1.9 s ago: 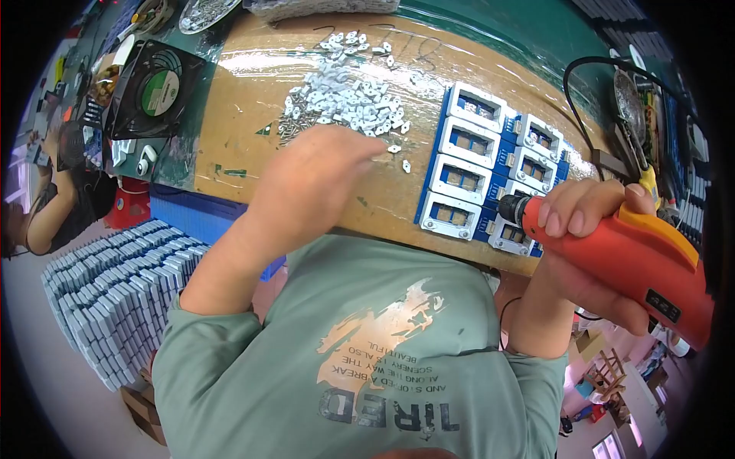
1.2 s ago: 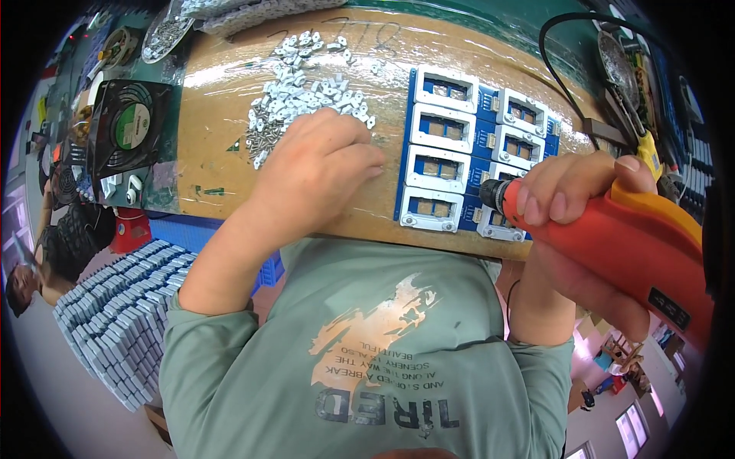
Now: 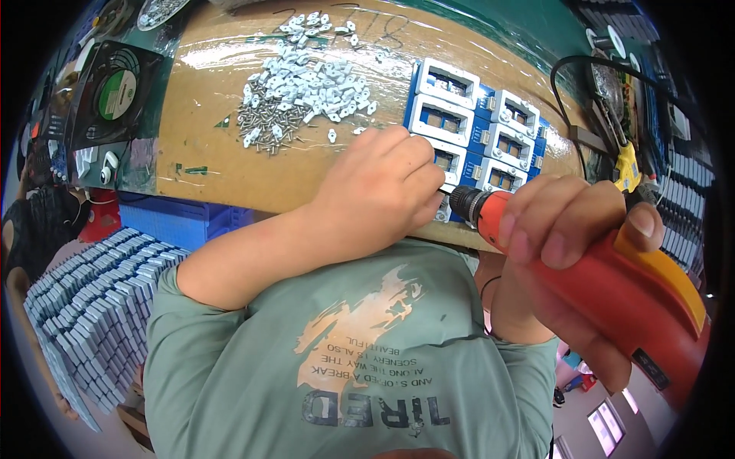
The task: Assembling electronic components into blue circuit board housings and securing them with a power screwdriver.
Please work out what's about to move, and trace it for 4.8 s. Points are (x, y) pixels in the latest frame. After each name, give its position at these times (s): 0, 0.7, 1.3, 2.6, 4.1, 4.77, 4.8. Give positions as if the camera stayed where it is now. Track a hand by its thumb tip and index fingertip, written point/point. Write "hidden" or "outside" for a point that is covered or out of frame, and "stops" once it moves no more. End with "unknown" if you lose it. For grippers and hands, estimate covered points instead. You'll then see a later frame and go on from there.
red power screwdriver: (603, 281) (587, 281) (614, 247) (609, 233) (614, 240) (625, 271) (627, 273)
left hand: (420, 191)/(432, 183) (425, 196)/(431, 182) (381, 158)/(376, 143) (296, 142)/(294, 139) (341, 159)/(343, 146) (431, 188)/(440, 179) (439, 191)/(448, 181)
right hand: (604, 408)/(650, 166) (560, 405)/(584, 195) (610, 354)/(654, 172) (616, 340)/(618, 143) (597, 334)/(618, 156) (611, 377)/(644, 203) (613, 384)/(649, 209)

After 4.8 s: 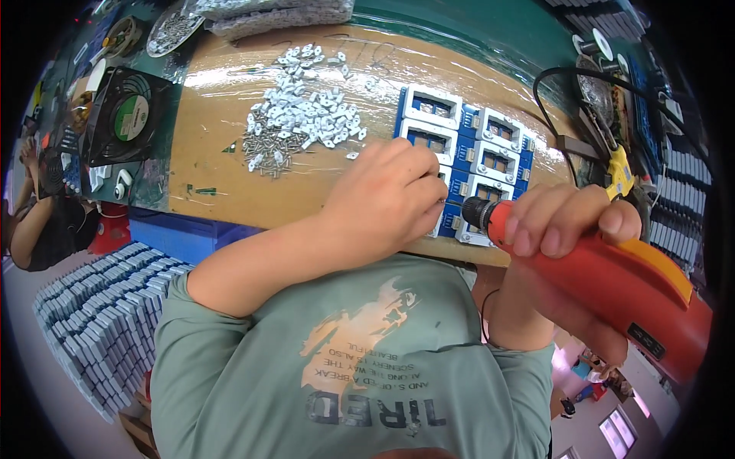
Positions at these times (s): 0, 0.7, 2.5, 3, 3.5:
red power screwdriver: (603, 275) (602, 269) (601, 251) (589, 269) (585, 270)
right hand: (599, 386)/(619, 210) (592, 382)/(610, 185) (540, 312)/(524, 151) (508, 232)/(510, 166) (512, 245)/(515, 168)

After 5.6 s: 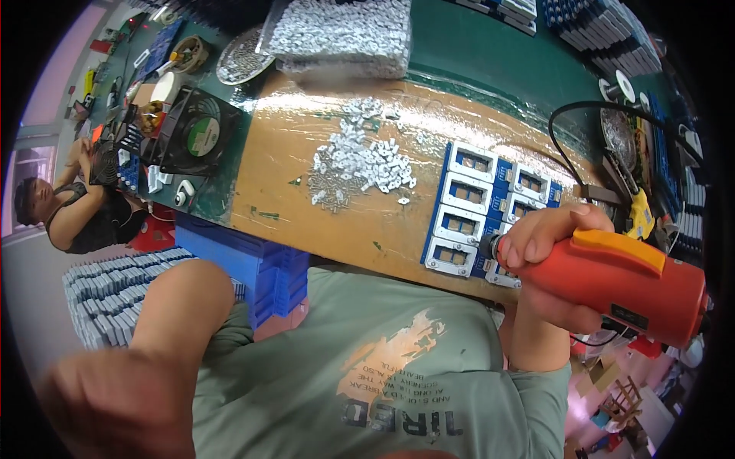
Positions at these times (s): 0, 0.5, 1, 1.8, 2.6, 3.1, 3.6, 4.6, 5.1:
red power screwdriver: (603, 278) (606, 287) (603, 272) (596, 263) (600, 272) (598, 271) (597, 269) (553, 291) (537, 298)
right hand: (592, 350)/(577, 194) (590, 360)/(579, 186) (605, 343)/(609, 193) (588, 339)/(603, 192) (579, 349)/(593, 195) unknown

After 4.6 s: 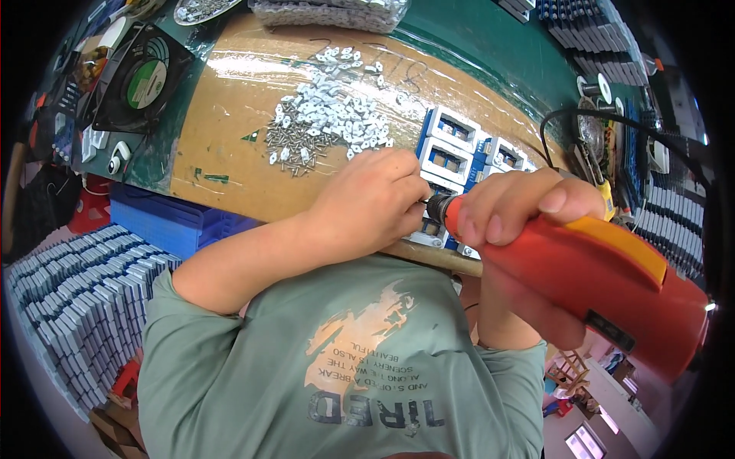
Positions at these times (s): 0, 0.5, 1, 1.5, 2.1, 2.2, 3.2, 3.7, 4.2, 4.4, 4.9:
red power screwdriver: (580, 273) (566, 280) (596, 266) (586, 257) (583, 253) (583, 254) (585, 257) (595, 269) (594, 252) (595, 250) (590, 247)
left hand: (415, 209)/(420, 196) (416, 211)/(418, 201) (415, 219)/(413, 214) (353, 165)/(344, 158) (316, 166)/(322, 155) (318, 162)/(323, 153) (349, 171)/(352, 163) (424, 204)/(434, 194) (429, 205)/(440, 194) (437, 208)/(442, 193) (439, 207)/(443, 194)
right hand: (562, 380)/(560, 184) (514, 365)/(518, 180) (600, 350)/(630, 200) (586, 337)/(597, 193) (580, 337)/(600, 197) (579, 338)/(597, 198) (585, 337)/(593, 194) (596, 359)/(622, 212) (610, 357)/(601, 168) (595, 358)/(574, 153) (581, 356)/(566, 166)

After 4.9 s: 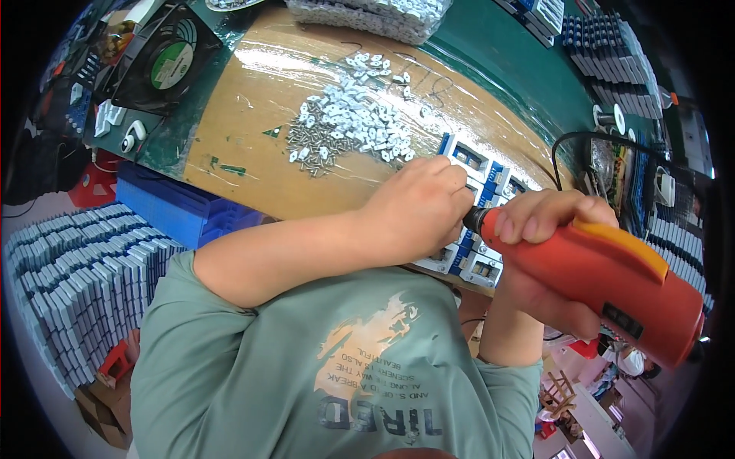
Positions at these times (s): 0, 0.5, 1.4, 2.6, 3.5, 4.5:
small white plastic clip: hidden hidden (376, 171) (398, 177) hidden hidden
left hand: (452, 221)/(458, 209) (361, 152)/(361, 146) (363, 163)/(365, 158) (381, 181)/(388, 170) (458, 214)/(466, 205) (379, 167)/(381, 161)
right hand: (580, 375)/(582, 195) (590, 359)/(619, 225) (592, 350)/(603, 215) (595, 364)/(618, 227) (606, 366)/(610, 200) (591, 350)/(616, 214)

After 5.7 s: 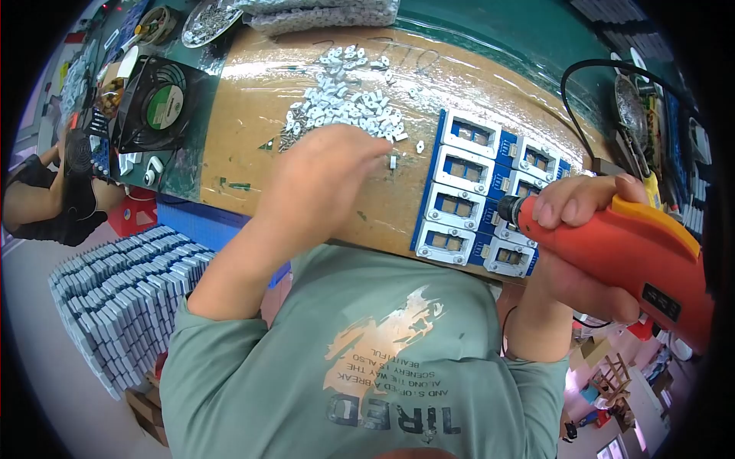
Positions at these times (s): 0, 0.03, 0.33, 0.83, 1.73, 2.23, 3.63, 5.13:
red power screwdriver: (620, 250) (619, 250) (617, 246) (617, 244) (615, 240) (621, 245) (633, 234) (669, 246)
left hand: (373, 164)/(381, 150) (371, 168)/(378, 154) (379, 174)/(387, 162) (389, 189)/(388, 178) (378, 185)/(378, 173) (384, 177)/(384, 166) (439, 184)/(443, 174) (437, 180)/(443, 169)
right hand: (621, 354)/(625, 161) (622, 355)/(625, 165) (627, 351)/(623, 163) (628, 341)/(613, 152) (622, 343)/(601, 133) (623, 348)/(609, 149) (641, 372)/(589, 92) (655, 309)/(629, 122)

